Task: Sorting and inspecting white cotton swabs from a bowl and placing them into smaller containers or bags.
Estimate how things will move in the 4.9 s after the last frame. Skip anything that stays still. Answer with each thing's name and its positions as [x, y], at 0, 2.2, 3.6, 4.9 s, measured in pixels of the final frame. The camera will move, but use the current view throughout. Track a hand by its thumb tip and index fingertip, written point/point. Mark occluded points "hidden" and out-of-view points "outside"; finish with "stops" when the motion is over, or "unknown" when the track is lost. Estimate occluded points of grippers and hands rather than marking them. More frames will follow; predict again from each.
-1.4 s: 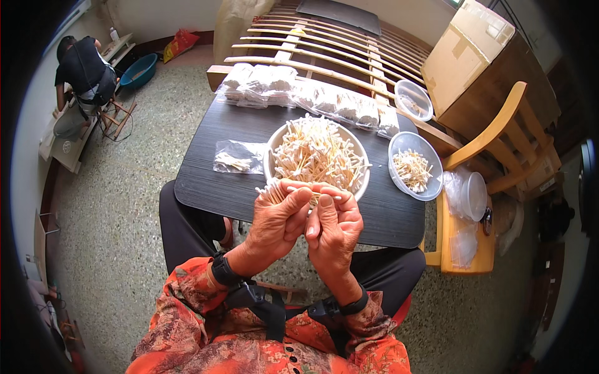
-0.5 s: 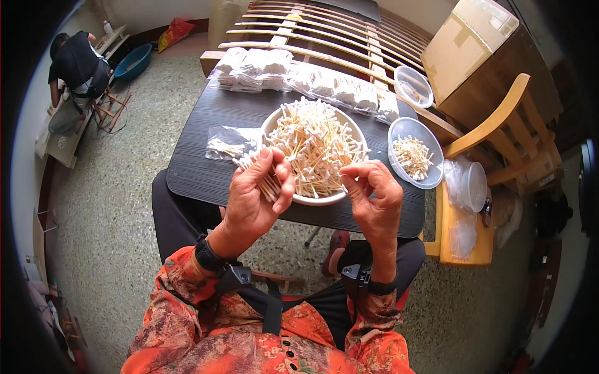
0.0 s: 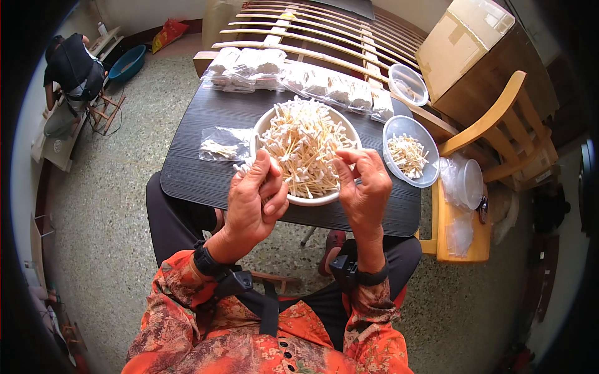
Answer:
bundle of cotton swabs: [251, 171] [256, 199] [266, 191] [248, 190]
wooden cotton swab: [329, 158] [308, 187] [306, 188] [298, 189]
left hand: [257, 152]/[272, 173] [300, 194]/[293, 193] [285, 180]/[295, 195] [270, 179]/[282, 180]
right hand: [339, 163]/[344, 156] [324, 181]/[310, 191] [306, 190]/[309, 197] [327, 189]/[313, 190]

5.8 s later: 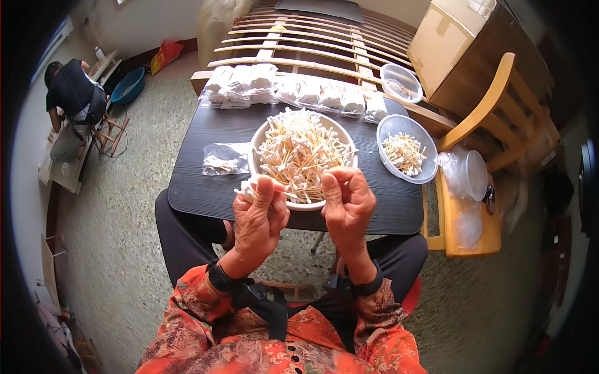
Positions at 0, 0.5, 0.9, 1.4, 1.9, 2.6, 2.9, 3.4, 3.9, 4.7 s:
bundle of cotton swabs: [250, 189] [262, 198] [263, 189] [259, 196] [258, 199] [254, 195] [254, 195] [258, 199] [244, 186] [246, 186]
wooden cotton swab: hidden hidden [337, 165] [307, 183] [304, 187] [293, 197] [298, 194] [302, 195] [275, 186] hidden
left hand: [261, 180]/[280, 189] [258, 173]/[276, 191] [279, 179]/[293, 191] [299, 195]/[296, 190] [289, 195]/[288, 189] [275, 185]/[274, 202] [279, 187]/[280, 200] [284, 193]/[293, 192] [257, 173]/[268, 190] [258, 170]/[268, 187]
right hand: [327, 179]/[326, 181] [313, 175]/[311, 167] [343, 168]/[344, 160] [327, 180]/[324, 181] [324, 184]/[321, 189] [309, 194]/[308, 202] [308, 193]/[306, 197] [305, 194]/[303, 193] [319, 183]/[320, 181] [317, 182]/[309, 177]

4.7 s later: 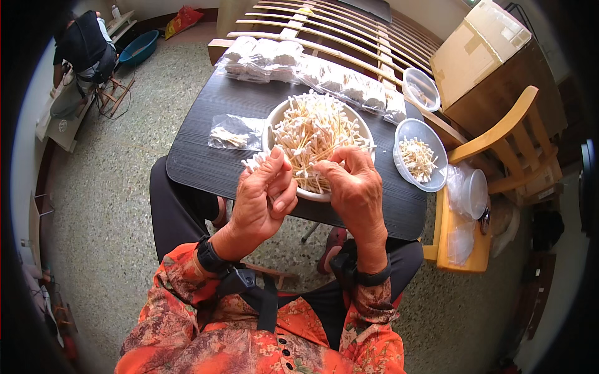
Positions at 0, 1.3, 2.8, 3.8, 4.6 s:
bundle of cotton swabs: [257, 165] [266, 183] [262, 172] [261, 167] [263, 166]
wooden cotton swab: [314, 167] [322, 182] [297, 182] hidden hidden
left hand: [274, 150]/[282, 170] [304, 179]/[297, 185] [282, 166]/[287, 184] [281, 157]/[290, 173] [286, 157]/[293, 172]
right hand: [331, 173]/[324, 166] [338, 180]/[332, 182] [322, 191]/[317, 184] [332, 162]/[329, 156] [343, 160]/[344, 153]

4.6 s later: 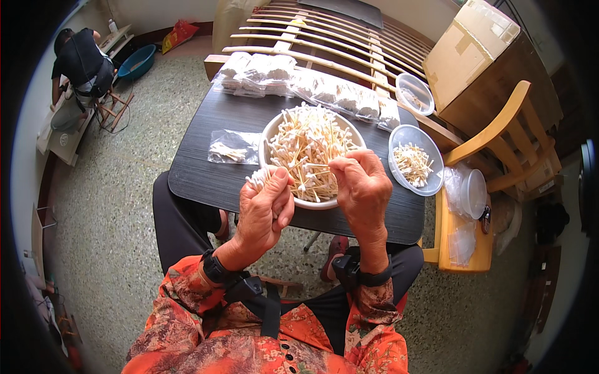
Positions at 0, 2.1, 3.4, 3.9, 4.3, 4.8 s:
wooden cotton swab: [323, 165] [308, 191] hidden hidden hidden hidden
wooden cotton swab: hidden hidden hidden [349, 160] [358, 174] [315, 183]
left hand: [281, 170]/[289, 183] [288, 184]/[301, 181] [274, 158]/[291, 174] [265, 161]/[283, 183] [274, 159]/[289, 180] [268, 159]/[285, 177]
right hand: [337, 169]/[338, 163] [313, 196]/[313, 189] [332, 175]/[330, 171] [340, 171]/[344, 164] [371, 171]/[368, 166] [338, 180]/[330, 173]

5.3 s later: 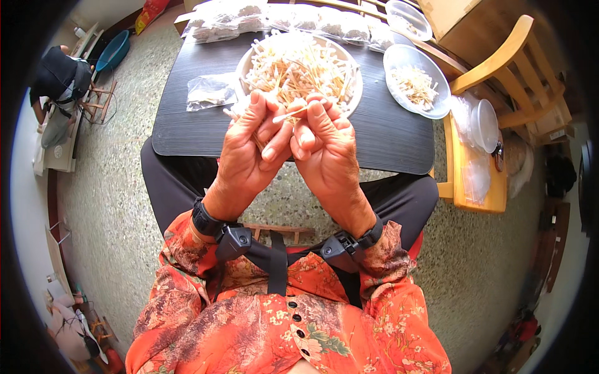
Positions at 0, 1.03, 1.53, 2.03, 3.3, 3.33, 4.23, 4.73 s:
bundle of cotton swabs: [243, 117] [244, 122] [242, 132] [245, 121] [244, 131] [244, 131] [233, 117] [235, 117]
wooden cotton swab: [298, 111] [305, 109] [300, 115] [293, 114] [293, 126] [293, 126] hidden hidden
left hand: [250, 95]/[273, 108] [278, 118]/[290, 103] [285, 121]/[293, 109] [270, 107]/[291, 112] [278, 122]/[282, 130] [278, 121]/[282, 130] [232, 92]/[254, 101] [241, 95]/[259, 106]
right hand: [323, 103]/[313, 98] [328, 106]/[318, 104] [322, 108]/[308, 111] [301, 117]/[298, 116] [302, 124]/[299, 134] [302, 124]/[298, 133] [318, 105]/[321, 98] [314, 106]/[317, 98]

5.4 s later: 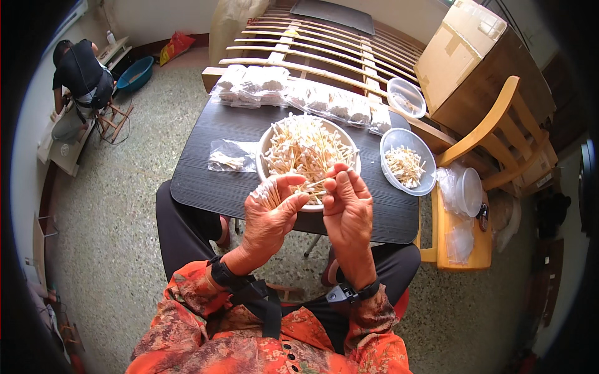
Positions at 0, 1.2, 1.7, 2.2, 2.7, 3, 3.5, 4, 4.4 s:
bundle of cotton swabs: [267, 194] [265, 196] [264, 196] [258, 194] [254, 192] [257, 193] [256, 184] [266, 188] [270, 197]
wooden cotton swab: [318, 182] [306, 197] [301, 196] [277, 193] hidden hidden hidden hidden hidden
wooden cotton swab: hidden hidden hidden hidden hidden [307, 182] [330, 170] [330, 174] [315, 185]
left hand: [303, 195]/[301, 182] [289, 189]/[303, 192] [292, 191]/[296, 209] [259, 170]/[271, 189] [254, 171]/[272, 181] [256, 171]/[275, 182] [270, 172]/[284, 184] [287, 181]/[297, 191] [303, 197]/[302, 188]
right hand: [345, 176]/[339, 164] [310, 199]/[306, 193] [307, 198]/[306, 206] [329, 183]/[332, 183] [317, 185]/[319, 180] [315, 187]/[316, 183] [321, 177]/[326, 175] [321, 179]/[319, 173] [337, 176]/[335, 176]

